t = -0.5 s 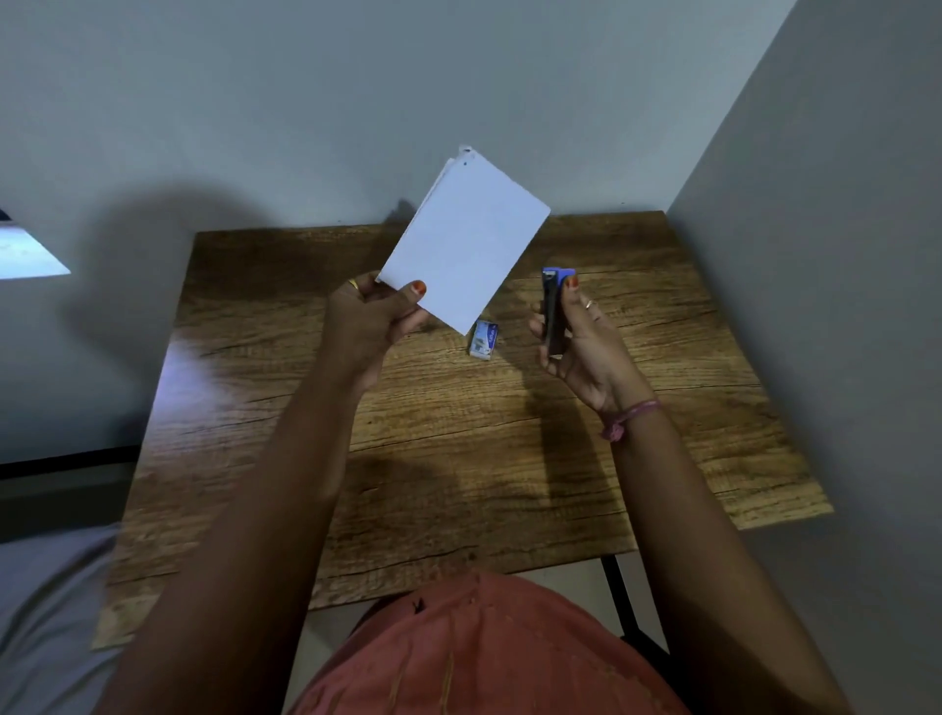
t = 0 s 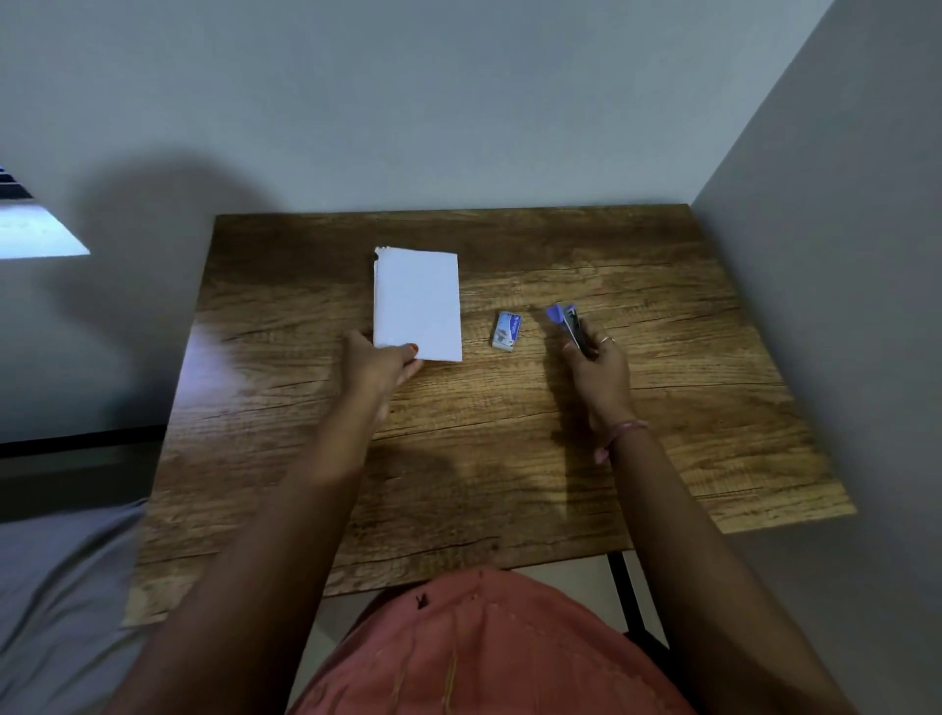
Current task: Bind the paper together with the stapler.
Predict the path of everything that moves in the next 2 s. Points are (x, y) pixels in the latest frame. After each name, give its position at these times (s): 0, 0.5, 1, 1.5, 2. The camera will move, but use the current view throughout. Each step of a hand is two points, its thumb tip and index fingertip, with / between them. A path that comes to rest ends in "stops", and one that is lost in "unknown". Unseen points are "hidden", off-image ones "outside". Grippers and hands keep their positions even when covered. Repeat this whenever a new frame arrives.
small stack of white paper: (418, 304) (430, 333) stops
left hand: (417, 349)/(384, 330) (431, 366)/(379, 349) (434, 367)/(382, 349) (417, 357)/(374, 344) (399, 337)/(361, 325)
right hand: (565, 341)/(579, 321) (563, 348)/(578, 328) (570, 325)/(589, 318) (558, 337)/(592, 323) (557, 331)/(598, 315)

